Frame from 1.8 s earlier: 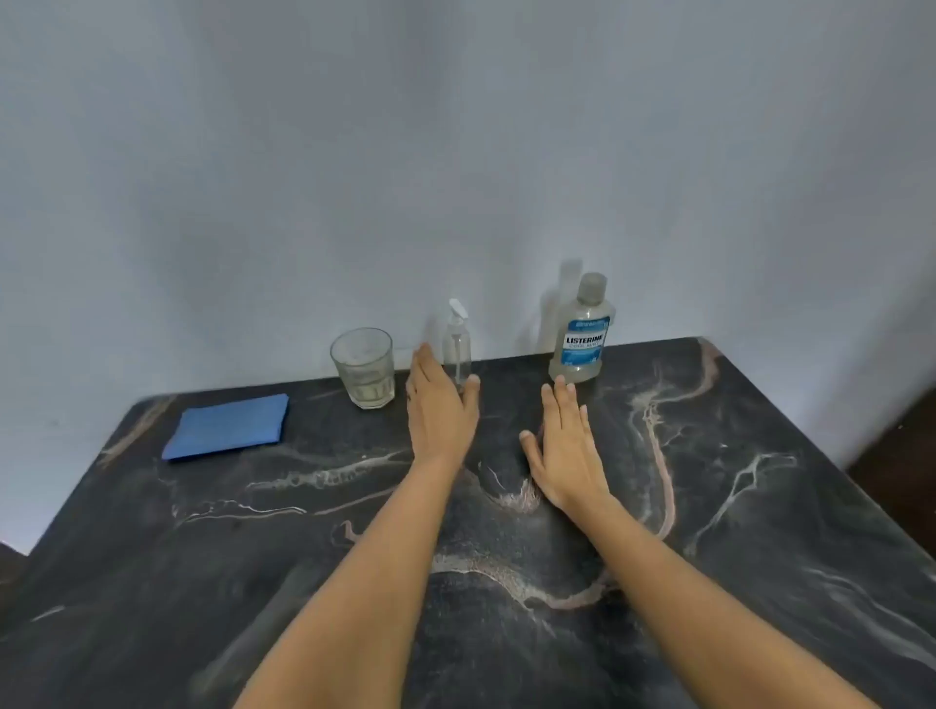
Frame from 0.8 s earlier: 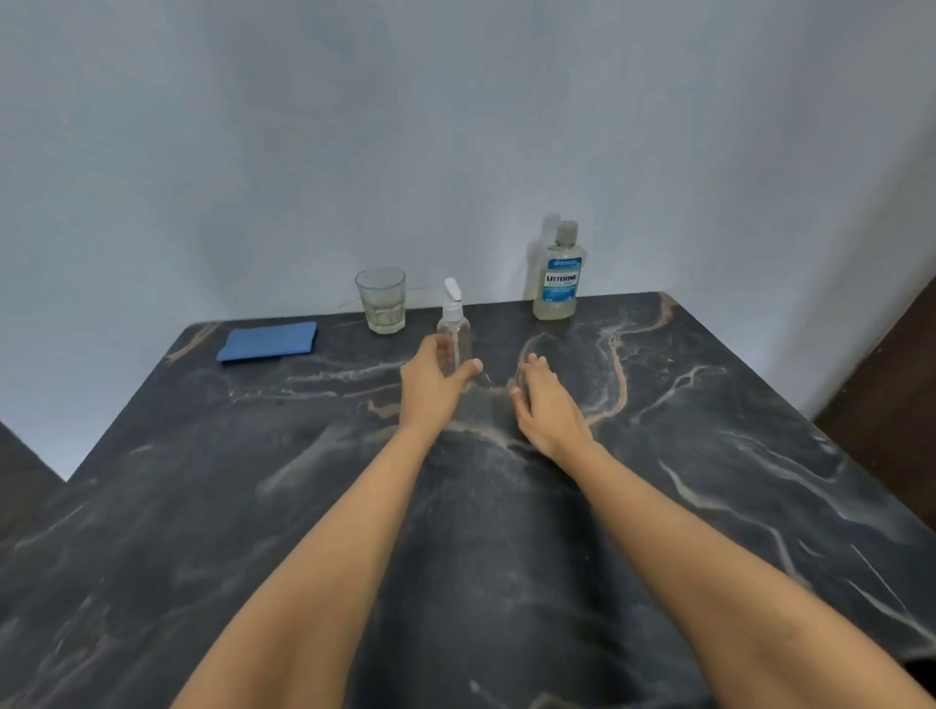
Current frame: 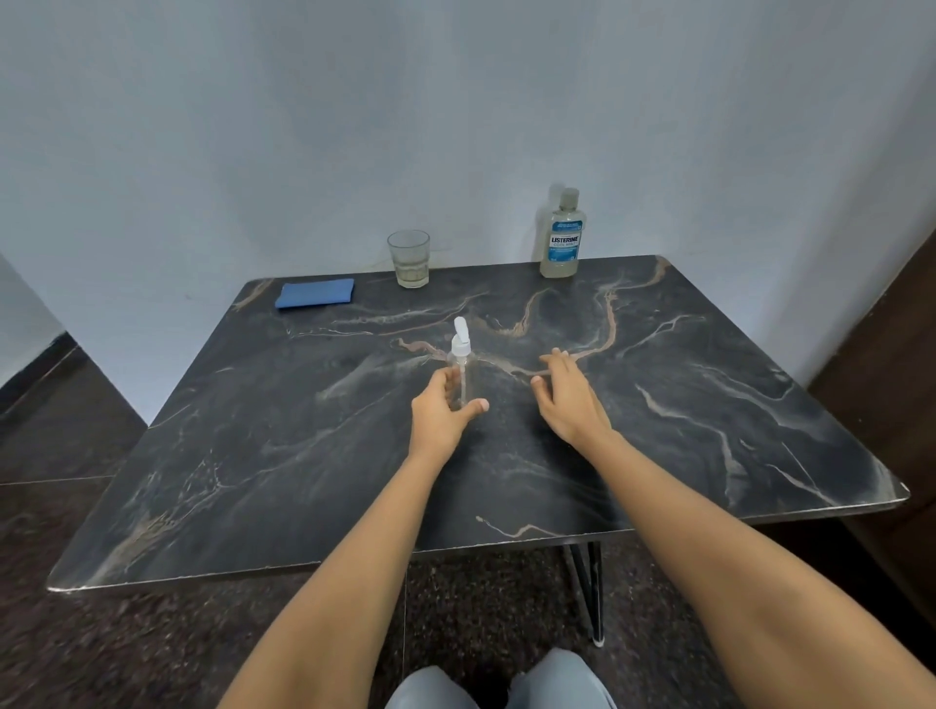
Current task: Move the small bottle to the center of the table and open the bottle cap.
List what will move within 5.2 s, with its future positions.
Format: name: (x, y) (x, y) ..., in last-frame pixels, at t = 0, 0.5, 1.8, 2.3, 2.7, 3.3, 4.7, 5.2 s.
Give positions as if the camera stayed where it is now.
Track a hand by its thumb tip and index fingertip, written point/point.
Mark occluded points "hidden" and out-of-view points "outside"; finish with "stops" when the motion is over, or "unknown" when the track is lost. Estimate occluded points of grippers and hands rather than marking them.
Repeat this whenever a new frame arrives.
large Listerine bottle: (563, 241) (563, 241) (608, 283) (610, 351) stops
translucent Listerine bottle cap: (569, 199) (569, 199) (627, 234) (620, 296) stops
left hand: (490, 404)/(457, 373) (546, 389)/(529, 378) (548, 361)/(542, 358) (541, 428)/(533, 414) (568, 403)/(547, 373) (489, 386)/(441, 364) (483, 399)/(465, 385) (482, 398)/(464, 382)
right hand: (540, 377)/(544, 357) (579, 334)/(594, 319) (575, 292)/(617, 282) (572, 364)/(620, 348) (614, 324)/(662, 309) (468, 344)/(491, 310) (457, 356)/(451, 337) (456, 350)/(450, 328)

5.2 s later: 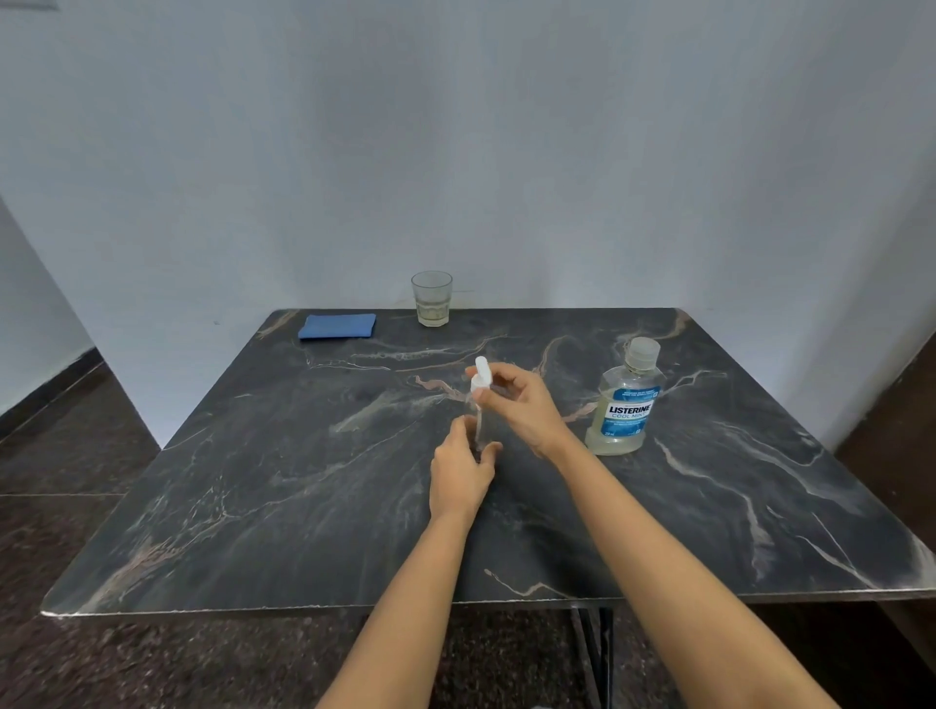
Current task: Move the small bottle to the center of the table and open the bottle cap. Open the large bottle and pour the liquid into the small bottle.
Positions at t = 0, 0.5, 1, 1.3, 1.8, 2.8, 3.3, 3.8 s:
white pump head with tube: (481, 379) (539, 308) (527, 429) (516, 440) stops
left hand: (497, 442)/(479, 425) (497, 442)/(473, 417) (504, 452)/(470, 414) (505, 439)/(450, 407) (644, 422)/(594, 374) (639, 434)/(630, 417) stops
right hand: (474, 392)/(470, 369) (530, 318)/(531, 316) (517, 426)/(533, 426) (543, 377)/(559, 374) (598, 336)/(649, 354) (598, 338)/(666, 354) (627, 321)/(656, 353) (628, 348)/(637, 355)

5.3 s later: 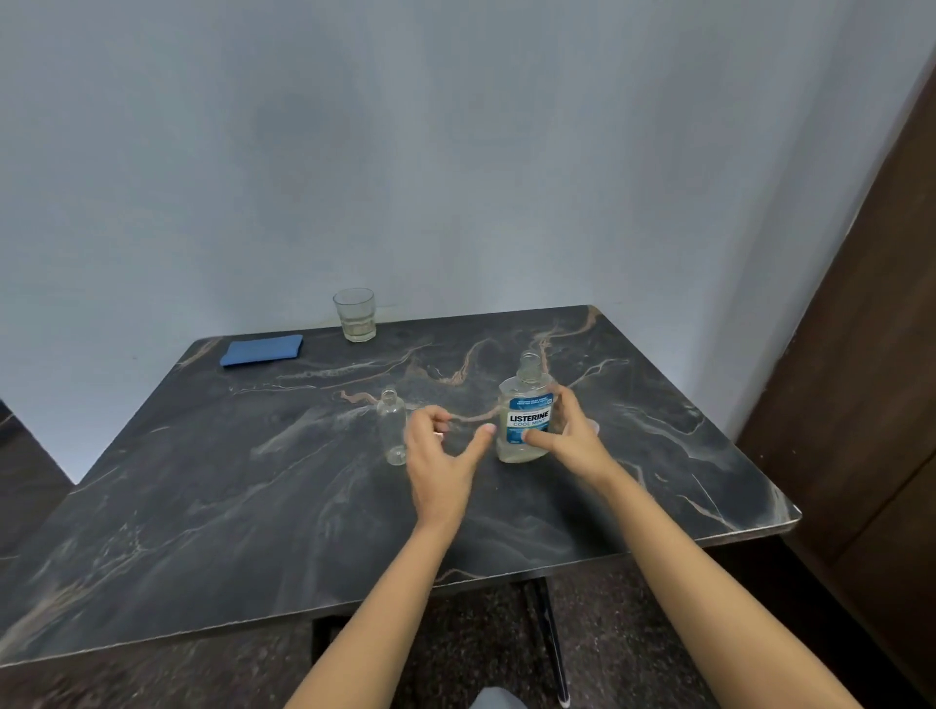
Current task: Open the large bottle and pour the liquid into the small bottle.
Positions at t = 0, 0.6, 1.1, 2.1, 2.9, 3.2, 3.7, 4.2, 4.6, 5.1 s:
small clear plastic bottle: (393, 428) (389, 426) (376, 465) (377, 471) stops
large Listerine bottle: (526, 417) (520, 419) (474, 442) (440, 442) (438, 434) stops
left hand: (482, 427)/(441, 418) (398, 446)/(379, 422) (387, 486)/(371, 457) (388, 495)/(367, 461) stops
right hand: (523, 440)/(535, 396) (508, 434)/(523, 406) (479, 462)/(478, 428) (461, 452)/(451, 419) (460, 439)/(450, 404) (460, 434)/(448, 402) (461, 428)/(449, 393) stops

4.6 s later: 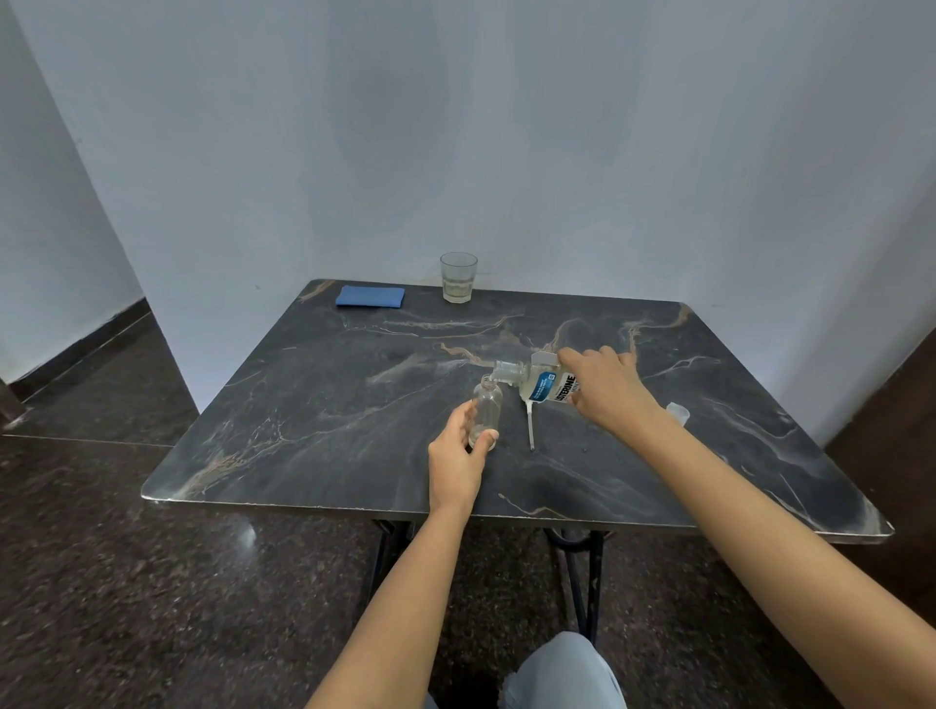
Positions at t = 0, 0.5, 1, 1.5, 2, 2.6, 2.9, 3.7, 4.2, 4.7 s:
right hand: (573, 387)/(562, 356) (576, 384)/(563, 354) (574, 384)/(561, 353) (577, 381)/(562, 353) (578, 379)/(561, 351) (579, 377)/(562, 350) (579, 375)/(561, 347) stops

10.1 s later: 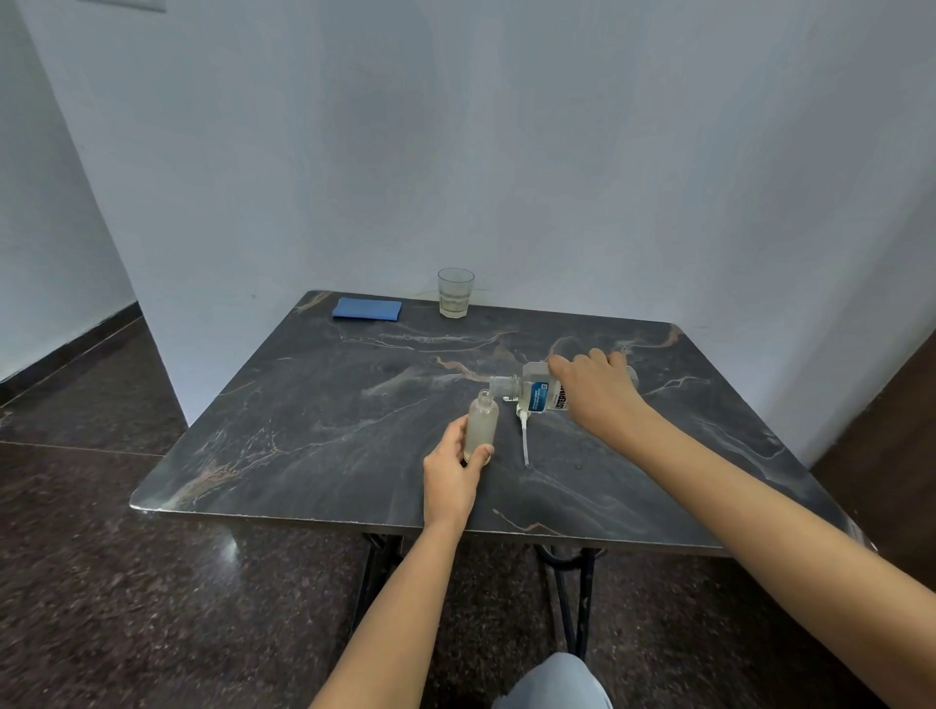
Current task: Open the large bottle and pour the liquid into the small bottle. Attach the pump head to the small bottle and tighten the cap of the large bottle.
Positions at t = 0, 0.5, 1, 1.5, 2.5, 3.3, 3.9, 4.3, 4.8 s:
white pump head with tube: (524, 424) (524, 424) (524, 424) (524, 424) (523, 408) (531, 308) (507, 337) (496, 368) (493, 381)
large Listerine bottle: (544, 392) (545, 401) (571, 404) (602, 406) stops
right hand: (576, 388)/(555, 357) (573, 404)/(560, 375) (567, 421)/(574, 392) (586, 423)/(601, 398) (522, 410)/(522, 407) (525, 312)/(534, 297) (499, 343)/(504, 327) (491, 384)/(493, 364) (489, 398)/(492, 376)

